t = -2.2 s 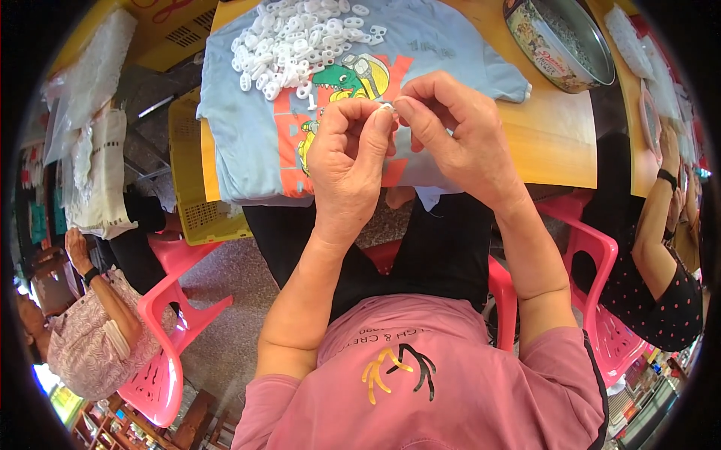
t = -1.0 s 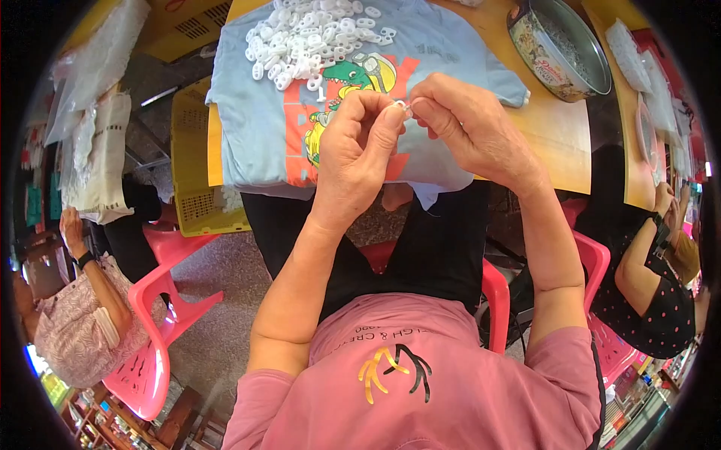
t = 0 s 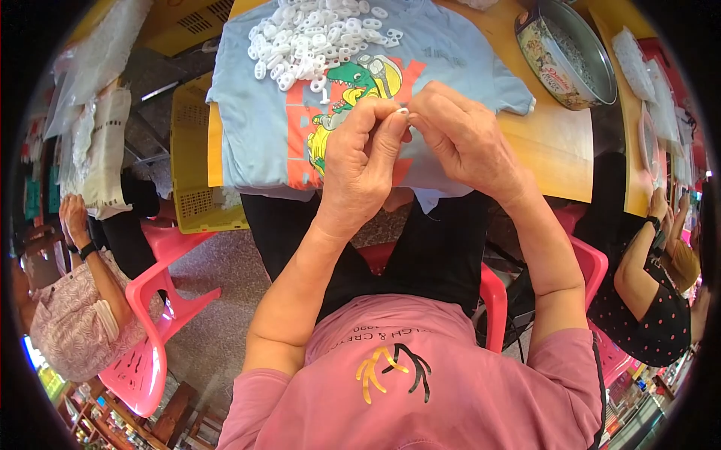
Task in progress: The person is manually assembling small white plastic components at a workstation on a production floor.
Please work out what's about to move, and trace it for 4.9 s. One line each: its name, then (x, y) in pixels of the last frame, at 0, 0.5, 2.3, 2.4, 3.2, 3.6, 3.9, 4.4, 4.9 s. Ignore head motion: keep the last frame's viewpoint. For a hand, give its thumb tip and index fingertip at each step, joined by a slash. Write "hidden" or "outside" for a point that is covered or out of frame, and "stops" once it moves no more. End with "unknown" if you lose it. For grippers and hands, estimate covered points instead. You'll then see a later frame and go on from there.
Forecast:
right hand: (417, 118)/(424, 119) (438, 104)/(434, 112) (425, 106)/(426, 111) (426, 107)/(427, 112) (417, 117)/(418, 117) (421, 115)/(422, 115) (394, 37)/(395, 35) (394, 28)/(393, 17) (375, 23)/(376, 13)

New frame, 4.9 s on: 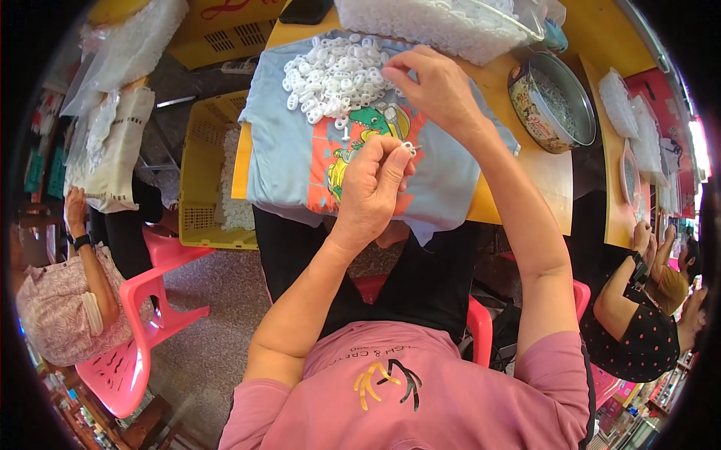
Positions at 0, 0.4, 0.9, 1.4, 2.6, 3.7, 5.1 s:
small white plastic plunger: (409, 147) (408, 147) (398, 143) (394, 144) (404, 145) (405, 143) (392, 138)
white oval plastic cord-lock housing: (386, 74) (392, 78) (417, 124) (418, 134) (423, 134) (417, 136) (398, 135)
left hand: (404, 152)/(408, 157) (404, 151)/(408, 156) (394, 147)/(401, 150) (388, 147)/(395, 145) (399, 149)/(405, 152) (403, 147)/(405, 152) (394, 143)/(398, 145)
right hand: (393, 73)/(394, 64) (397, 78)/(398, 73) (431, 128)/(415, 113) (432, 138)/(415, 118) (437, 136)/(417, 123) (425, 143)/(417, 125) (408, 140)/(401, 126)

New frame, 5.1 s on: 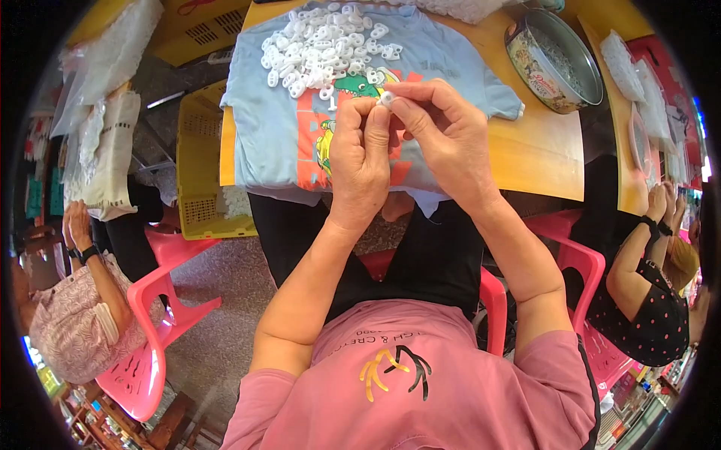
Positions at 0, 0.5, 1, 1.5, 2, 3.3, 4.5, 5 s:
white oval plastic cord-lock housing: (388, 99) (388, 99) (385, 120) (380, 136) (383, 144) hidden hidden hidden
left hand: (384, 109)/(390, 111) (362, 108)/(378, 112) (382, 143)/(384, 76) (394, 152)/(396, 102) (404, 156)/(402, 109) (434, 157)/(446, 143) (427, 151)/(443, 141) (427, 151)/(443, 141)
right hand: (400, 103)/(391, 90) (401, 95)/(388, 88) (399, 115)/(372, 113) (393, 133)/(369, 131) (397, 139)/(371, 137) (374, 66)/(372, 56) (380, 81)/(379, 75) (382, 73)/(384, 65)

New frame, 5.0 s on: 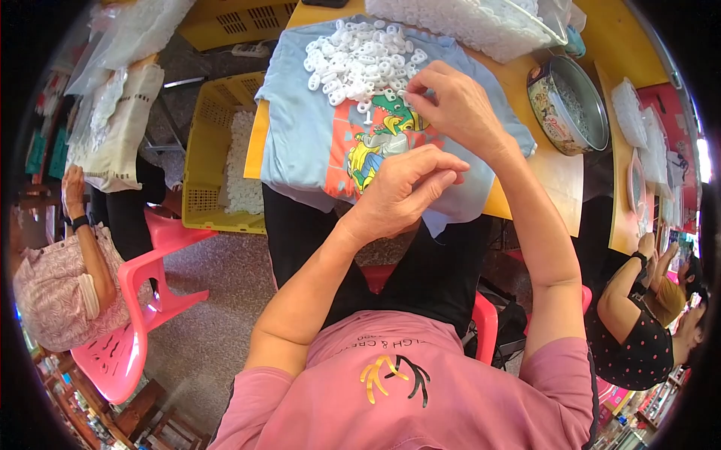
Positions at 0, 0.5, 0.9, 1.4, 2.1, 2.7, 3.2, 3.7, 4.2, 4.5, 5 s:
small white plastic plunger: hidden hidden hidden hidden (436, 129) (429, 127) (440, 153) (440, 155) (441, 155) (442, 155) (439, 147)
left hand: (450, 176)/(465, 168) (452, 177)/(465, 169) (451, 175)/(463, 167) (454, 181)/(462, 172) (426, 127)/(424, 123) (424, 126)/(423, 128) (435, 155)/(432, 154) (433, 156)/(432, 154) (435, 158)/(434, 154) (435, 159)/(436, 153) (434, 151)/(434, 148)
right hand: (415, 96)/(418, 89) (380, 105)/(378, 102) (406, 93)/(404, 86) (400, 96)/(400, 88) (444, 123)/(432, 117) (441, 117)/(435, 115) (461, 156)/(460, 148) (490, 122)/(492, 115) (486, 125)/(487, 117) (478, 113)/(487, 112) (485, 122)/(488, 121)

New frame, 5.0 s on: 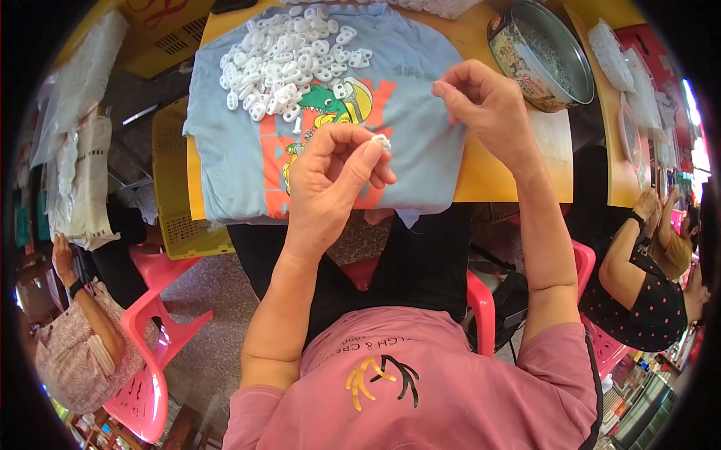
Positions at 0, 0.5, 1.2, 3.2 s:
tiny metal spring: (435, 92) (390, 129) (386, 139) (386, 139)
right hand: (440, 94)/(445, 91) (402, 130)/(392, 115) (393, 136)/(376, 112) (403, 141)/(403, 136)

